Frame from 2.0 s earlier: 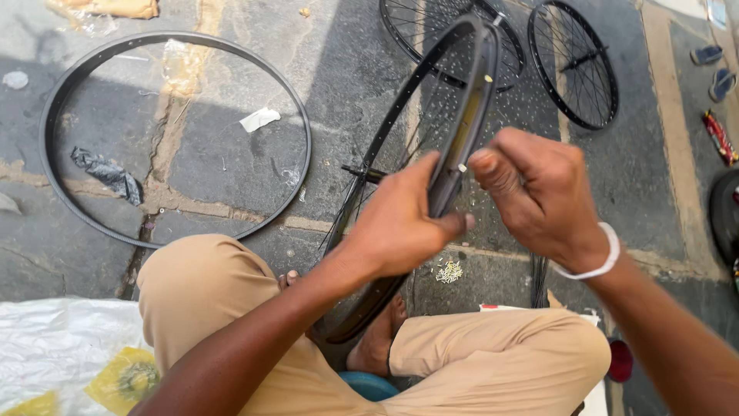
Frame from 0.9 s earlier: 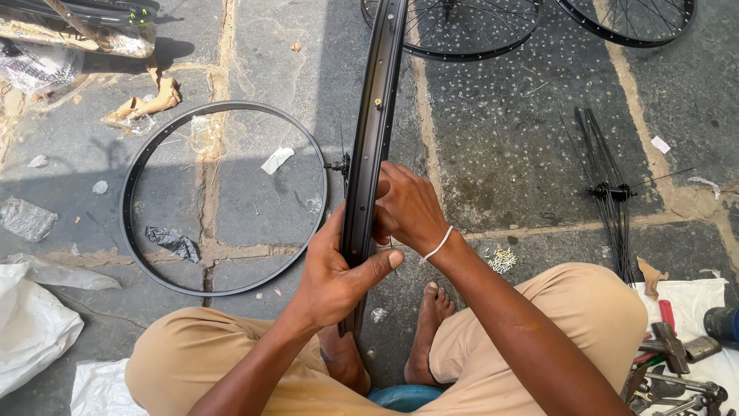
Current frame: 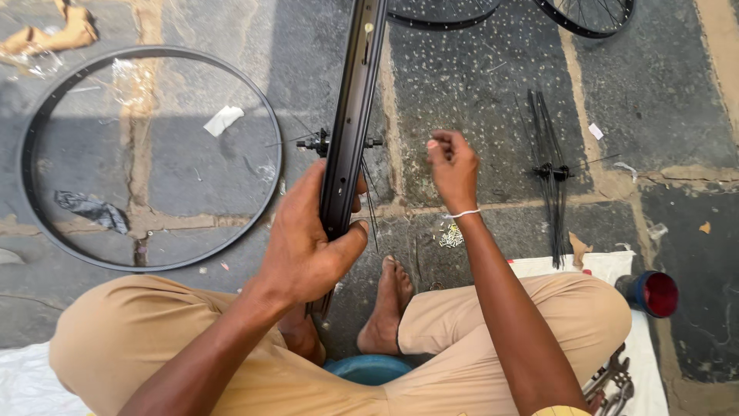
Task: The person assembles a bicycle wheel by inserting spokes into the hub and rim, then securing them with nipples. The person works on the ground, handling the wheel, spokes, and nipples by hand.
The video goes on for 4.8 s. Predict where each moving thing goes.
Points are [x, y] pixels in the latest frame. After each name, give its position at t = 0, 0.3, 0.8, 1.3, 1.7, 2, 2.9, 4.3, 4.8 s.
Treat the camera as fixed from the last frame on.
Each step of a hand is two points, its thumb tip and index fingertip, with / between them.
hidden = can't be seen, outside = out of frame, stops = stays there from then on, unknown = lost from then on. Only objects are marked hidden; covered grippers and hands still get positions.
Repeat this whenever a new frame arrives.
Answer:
black bicycle wheel with hub and spokes: [344, 144] [334, 152] [342, 143] [343, 173] [339, 181] [337, 180] [339, 186] [356, 178] [374, 124]
small silver spoke nipple: [368, 28] [365, 15] outside [404, 26] [408, 39] [417, 39] [423, 45] [414, 35] hidden
small silver spoke nipple: hidden hidden hidden [415, 159] [388, 188] hidden hidden hidden [379, 23]
left hand: [361, 224]/[355, 186] [354, 218]/[344, 181] [375, 209]/[360, 170] [407, 226]/[388, 189] [407, 235]/[390, 194] [407, 237]/[393, 191] [414, 242]/[398, 202] [398, 227]/[389, 173] [379, 190]/[342, 103]
right hand: [431, 156]/[434, 147] [459, 234]/[458, 231] [435, 234]/[443, 235] [434, 178]/[421, 167] [411, 193]/[379, 175] [411, 196]/[434, 181] [400, 205]/[425, 197] [408, 181]/[426, 168] [356, 195]/[354, 197]

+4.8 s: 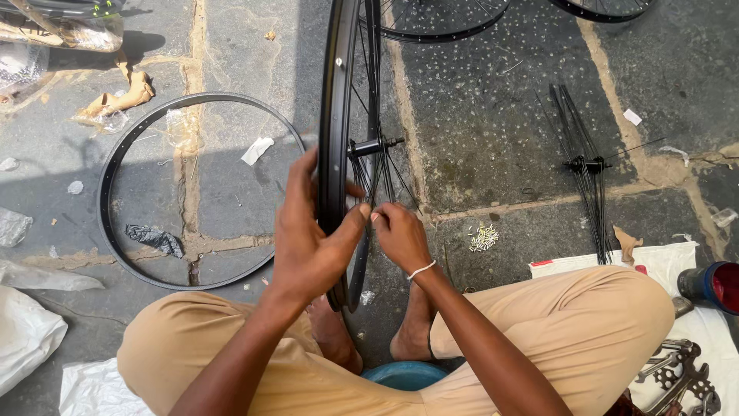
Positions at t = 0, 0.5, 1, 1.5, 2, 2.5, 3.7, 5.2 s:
black bicycle wheel with hub and spokes: [352, 144] [354, 131] [350, 127] [343, 125] [361, 118] [352, 125] [349, 149] [349, 153]
small silver spoke nipple: [338, 62] [332, 52] [313, 44] [299, 44] [330, 48] [304, 54] [329, 76] [374, 77]
left hand: [365, 200]/[322, 132] [352, 202]/[324, 168] [351, 203]/[316, 171] [343, 199]/[307, 166] [360, 211]/[330, 177] [354, 209]/[320, 178] [370, 214]/[350, 179] [401, 217]/[375, 187]
right hand: [374, 213]/[374, 216] [346, 182]/[353, 158] [342, 190]/[342, 174] [340, 190]/[341, 178] [293, 168]/[286, 155] [353, 182]/[355, 175] [344, 179]/[335, 176] [455, 142]/[464, 120]

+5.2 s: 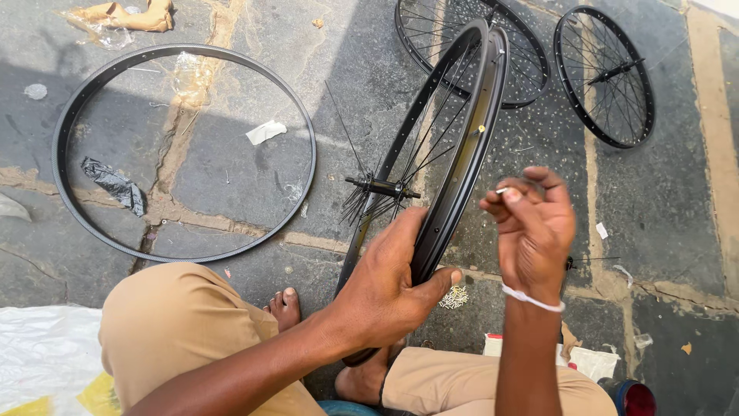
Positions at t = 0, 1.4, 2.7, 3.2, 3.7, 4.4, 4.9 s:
black bicycle wheel with hub and spokes: [421, 191] [392, 207] [429, 181] [436, 186] [433, 193] [384, 176] [391, 167]
small silver spoke nipple: [482, 128] hidden [400, 123] [407, 125] [406, 130] [378, 119] [358, 111]
small silver spoke nipple: [501, 191] [436, 234] hidden hidden hidden hidden hidden
left hand: [456, 278]/[437, 236] [448, 269]/[441, 233] [353, 207]/[349, 172] [353, 210]/[350, 176] [355, 209]/[349, 177] [331, 224]/[318, 208] [327, 208]/[316, 197]
right hand: [501, 204]/[515, 187] [439, 244]/[448, 227] [362, 217]/[336, 217] [357, 217]/[339, 204] [373, 238]/[367, 206] [428, 374]/[435, 365] [416, 330]/[421, 322]

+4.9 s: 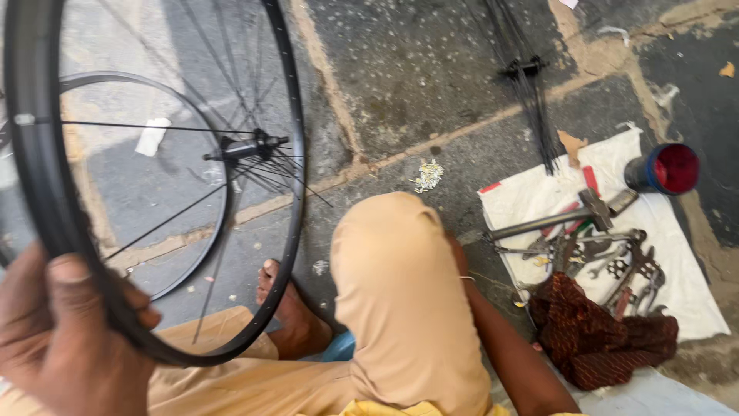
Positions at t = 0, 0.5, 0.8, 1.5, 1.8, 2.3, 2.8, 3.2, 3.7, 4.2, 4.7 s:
black bicycle wheel with hub and spokes: [167, 144] [216, 162] [228, 155] [221, 161] [233, 161] [237, 166] [232, 169] [227, 168] [227, 157] [223, 158] [213, 156]
round metal spoke wrench: [384, 242] [331, 243] [267, 244] [227, 273] [229, 272] [215, 286] [213, 281] [184, 305] [183, 297] [179, 287] [164, 287]
small silver spoke nipple: [24, 119] [134, 129] [165, 167] [94, 216] [122, 224] [140, 235] [132, 226] [122, 220] [124, 196] [115, 186] [102, 195]
left hand: [78, 257]/[92, 240] [152, 261]/[151, 225] [169, 304]/[160, 266] [126, 329]/[120, 289] [141, 334]/[130, 295] [150, 343]/[142, 303] [148, 334]/[151, 298] [143, 328]/[145, 311] [132, 310]/[161, 296] [138, 304]/[166, 283] [133, 304]/[146, 284]

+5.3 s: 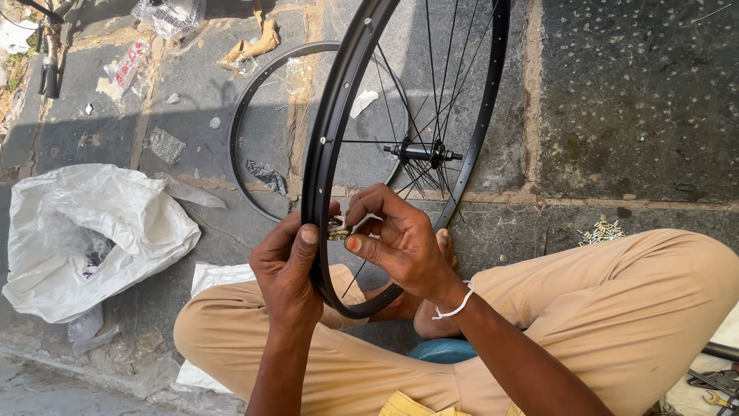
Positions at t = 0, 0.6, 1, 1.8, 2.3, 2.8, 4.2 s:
black bicycle wheel with hub and spokes: [406, 141] [399, 141] [404, 138] [346, 132] [354, 128] [385, 144] [337, 170]
round metal spoke wrench: [337, 231] [334, 227] [371, 186] hidden hidden hidden hidden
left hand: [311, 235]/[319, 214] [305, 235]/[319, 225] [356, 284]/[326, 224] [319, 216]/[293, 215] [322, 206]/[296, 208] [403, 204]/[369, 172] [397, 204]/[367, 169]
right hand: [353, 245]/[351, 227] [327, 238]/[338, 216] [366, 213]/[376, 194] [537, 301]/[550, 298] [551, 229]/[563, 226] [562, 225]/[565, 222] [363, 170]/[347, 130]

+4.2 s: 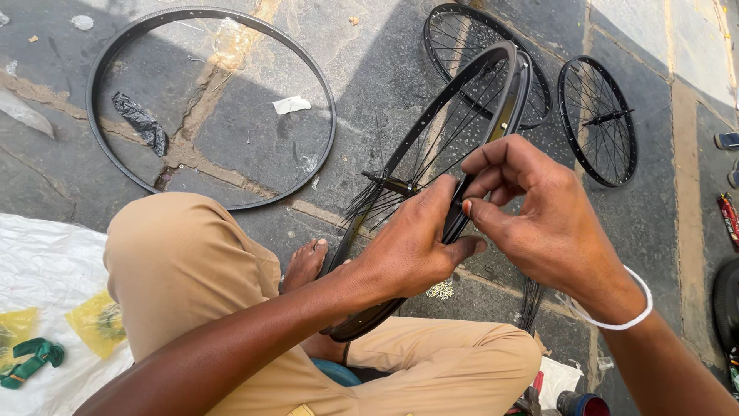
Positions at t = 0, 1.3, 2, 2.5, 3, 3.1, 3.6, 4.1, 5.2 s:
black bicycle wheel with hub and spokes: [421, 191] [468, 184] [465, 189] [430, 174] [400, 161] [396, 153] [459, 186] [435, 186] [440, 191]
round metal spoke wrench: hidden hidden hidden [438, 342] [420, 313] [415, 305] [377, 245] [354, 250] [349, 248]
small silver spoke nipple: hidden [501, 89] [495, 99] hidden hidden hidden [488, 102] [451, 91] [460, 91]
small silver spoke nipple: hidden [430, 164] [427, 170] hidden hidden hidden [413, 176] [375, 169] [383, 169]
left hand: [481, 246]/[456, 205] [395, 239]/[389, 202] [397, 239]/[386, 201] unknown
right hand: [468, 208]/[469, 169] [414, 246]/[393, 216] [417, 267]/[406, 216] [463, 348]/[470, 339] [447, 363]/[453, 359] [474, 357]/[477, 354] [383, 269]/[416, 232] [388, 256]/[383, 231] [374, 269]/[381, 240]

